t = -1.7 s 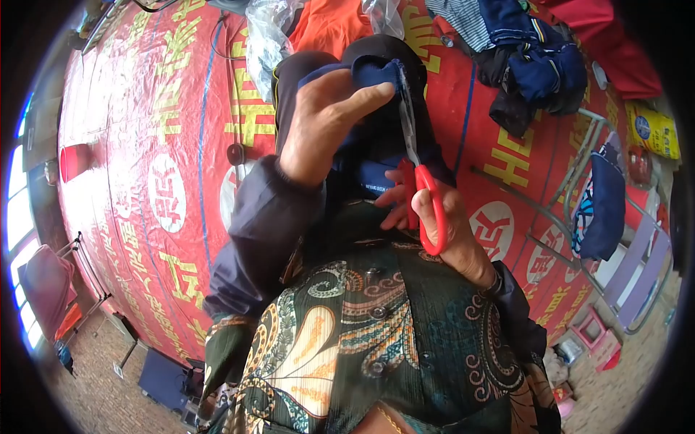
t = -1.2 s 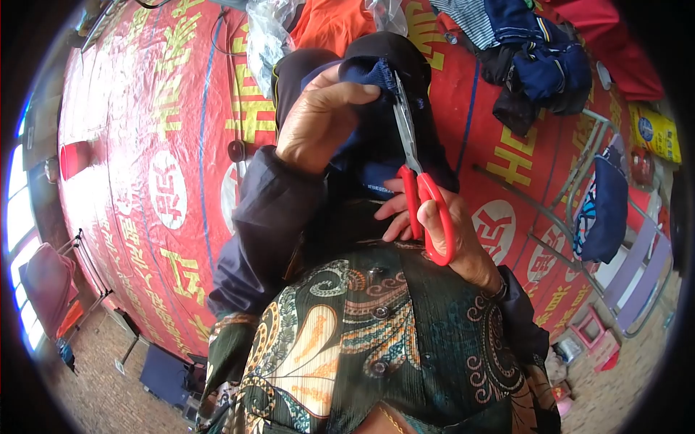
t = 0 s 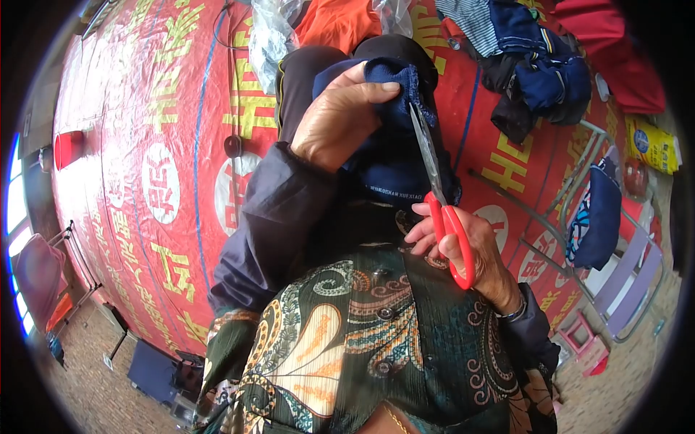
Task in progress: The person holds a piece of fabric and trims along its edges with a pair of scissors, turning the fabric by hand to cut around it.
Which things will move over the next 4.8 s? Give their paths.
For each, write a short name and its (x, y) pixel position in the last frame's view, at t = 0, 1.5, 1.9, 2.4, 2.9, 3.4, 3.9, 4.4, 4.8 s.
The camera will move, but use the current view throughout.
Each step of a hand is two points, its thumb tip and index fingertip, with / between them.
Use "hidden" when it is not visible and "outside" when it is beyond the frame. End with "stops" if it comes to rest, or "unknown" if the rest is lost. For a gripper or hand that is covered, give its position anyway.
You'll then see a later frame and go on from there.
red-handled scissors: (439, 193) (452, 199) (459, 198) (456, 191) (461, 196) (459, 198) (462, 163) (448, 163) (454, 175)
navy ribbed fabric piece: (400, 89) (431, 107) (444, 107) (445, 116) (450, 122) (449, 125) (451, 101) stops
left hand: (395, 87)/(405, 73) (434, 126)/(439, 105) (446, 130)/(451, 108) (449, 134)/(454, 123) (453, 140)/(461, 130) (447, 140)/(458, 126) (409, 194)/(418, 182) (420, 202)/(436, 192) (415, 211)/(428, 195)
right hand: (435, 241)/(420, 210) (463, 235)/(422, 211) (457, 230)/(431, 206) (440, 229)/(440, 203) (452, 230)/(438, 208) (448, 230)/(435, 211) (476, 184)/(429, 176) (453, 186)/(415, 173) (468, 198)/(416, 181)

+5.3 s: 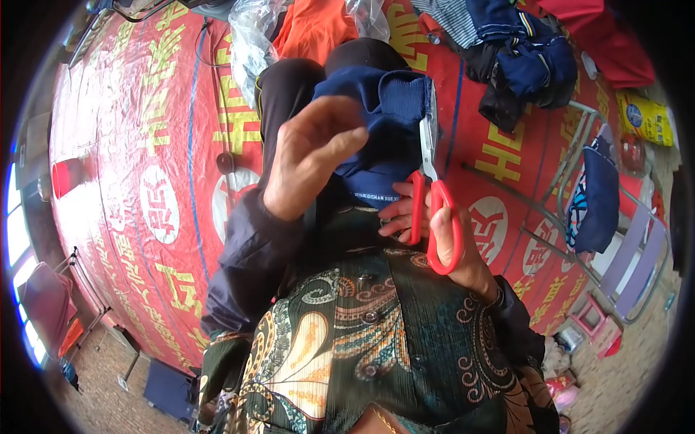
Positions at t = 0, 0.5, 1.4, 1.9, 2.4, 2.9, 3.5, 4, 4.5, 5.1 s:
red-handled scissors: (430, 174) (427, 176) (437, 178) (433, 190) (438, 189) (427, 195) (439, 193) (435, 191) (387, 141) (373, 123)
navy ribbed fabric piece: (404, 100) (399, 100) (405, 104) (405, 104) (407, 108) (398, 110) (380, 103) (379, 148) (320, 194) (332, 178)
left hand: (364, 133)/(361, 117) (411, 108)/(416, 105) (419, 122)/(425, 115) (412, 124)/(420, 111) (409, 106)/(421, 101) (394, 95)/(410, 94) (359, 76)/(378, 74) (371, 115)/(391, 112) (317, 140)/(344, 143) (324, 136)/(343, 136)
right hand: (438, 203)/(401, 186) (416, 214)/(406, 187) (422, 228)/(422, 208) (422, 236)/(419, 202) (428, 228)/(421, 197) (417, 242)/(409, 205) (434, 238)/(414, 206) (439, 228)/(410, 207) (373, 183)/(393, 142) (364, 177)/(380, 128)

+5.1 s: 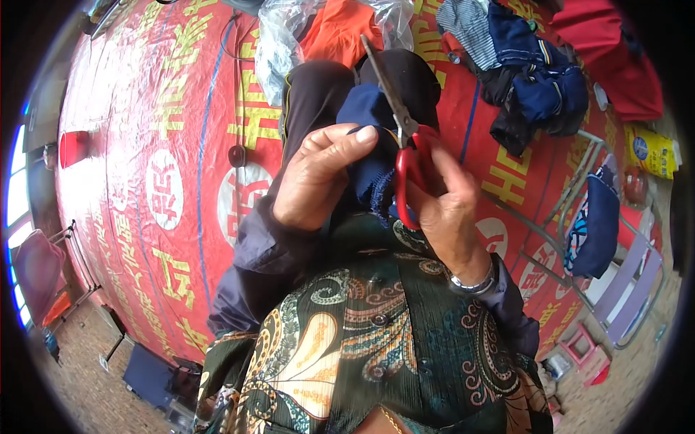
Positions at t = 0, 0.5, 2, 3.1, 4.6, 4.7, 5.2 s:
red-handled scissors: (405, 130) (440, 97) (431, 96) (410, 113) (434, 141) (439, 162) (458, 163)
navy ribbed fabric piece: (375, 171) (393, 174) (375, 168) (355, 174) (337, 102) (349, 101) (402, 92)
left hand: (363, 134)/(381, 137) (388, 173)/(394, 170) (345, 166)/(352, 156) (333, 137)/(345, 140) (298, 89)/(316, 90) (317, 80)/(334, 85) (385, 79)/(389, 82)
right hand: (391, 179)/(411, 135) (419, 134)/(423, 112) (405, 135)/(404, 108) (382, 163)/(382, 130) (445, 186)/(409, 157) (447, 209)/(413, 175) (467, 178)/(441, 181)

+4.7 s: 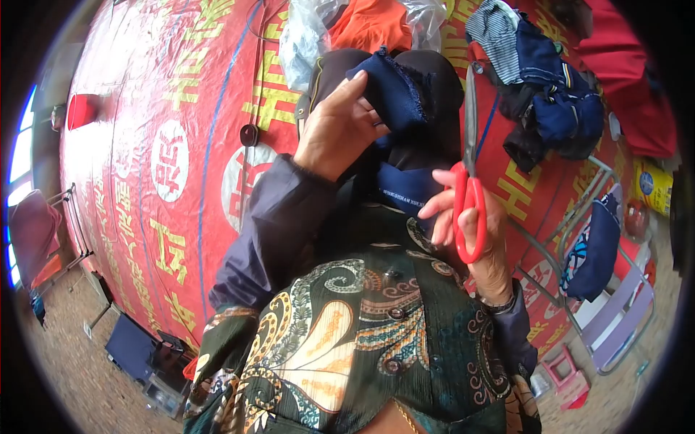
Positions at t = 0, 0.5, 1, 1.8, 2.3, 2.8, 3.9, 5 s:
red-handled scissors: (469, 166) (480, 170) (484, 168) (503, 157) (508, 173) (489, 198) (466, 174) (445, 184)
navy ribbed fabric piece: (392, 92) (440, 93) (438, 92) (438, 95) (438, 95) (446, 93) (437, 83) (421, 86)
left hand: (359, 67)/(375, 75) (423, 78)/(426, 81) (428, 91)/(431, 74) (459, 195)/(473, 187) (448, 189)/(449, 179) (450, 117)/(429, 117) (434, 76)/(446, 70) (407, 112)/(400, 104)
right hand: (476, 211)/(439, 175) (489, 185)/(460, 185) (499, 183)/(455, 182) (528, 187)/(463, 162) (541, 214)/(464, 177) (494, 228)/(465, 201) (480, 194)/(444, 184) (446, 211)/(432, 192)

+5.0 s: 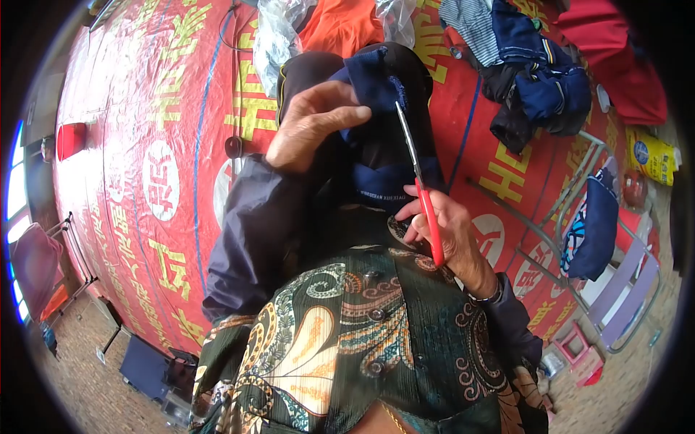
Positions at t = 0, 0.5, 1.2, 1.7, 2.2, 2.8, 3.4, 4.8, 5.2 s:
red-handled scissors: (419, 180) (448, 180) (429, 191) (427, 174) (429, 179) (441, 199) (439, 194) (436, 196) (434, 191)
navy ribbed fabric piece: (378, 82) (395, 87) (365, 84) (355, 69) (365, 88) (391, 93) (396, 96) (405, 112) (407, 121)
left hand: (368, 111)/(361, 104) (399, 104)/(402, 87) (348, 75)/(361, 62) (352, 57)/(354, 47) (337, 68)/(352, 66) (368, 73)/(384, 67) (383, 82)/(394, 73) (409, 123)/(417, 99) (415, 134)/(420, 108)
right hand: (420, 209)/(409, 189) (459, 201)/(424, 191) (423, 227)/(406, 199) (434, 196)/(407, 186) (435, 211)/(408, 192) (442, 243)/(426, 209) (439, 230)/(424, 208) (450, 223)/(416, 214) (445, 212)/(411, 209)

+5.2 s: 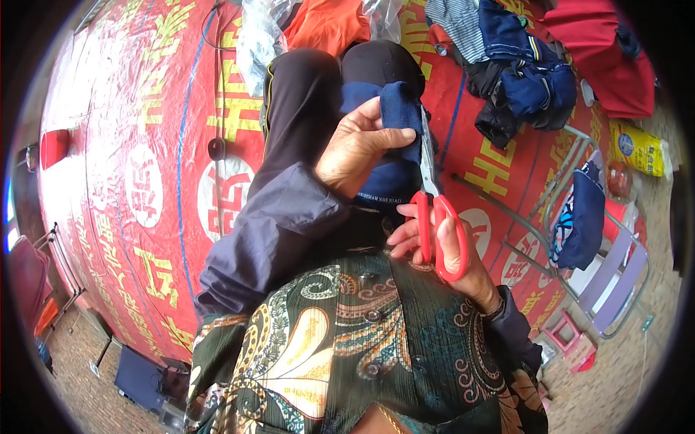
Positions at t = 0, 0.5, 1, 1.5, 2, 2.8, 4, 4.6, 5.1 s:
red-handled scissors: (430, 190) (433, 193) (439, 180) (437, 175) (439, 179) (421, 202) (432, 201) (437, 204) (430, 202)
navy ribbed fabric piece: (402, 119) (407, 121) (415, 111) (415, 111) (415, 111) (385, 128) (392, 134) (395, 138) (396, 138)
left hand: (411, 133)/(415, 106) (415, 137)/(420, 106) (389, 176)/(394, 167) (412, 215)/(430, 215) (391, 178)/(398, 160) (396, 110)/(399, 120) (396, 144)/(406, 132) (401, 151)/(409, 139) (400, 144)/(409, 135)
right hand: (444, 210)/(405, 208) (439, 219)/(407, 207) (461, 193)/(408, 196) (460, 191)/(404, 189) (467, 199)/(405, 195) (406, 254)/(415, 219) (433, 243)/(426, 223) (434, 242)/(429, 221) (430, 231)/(419, 216)

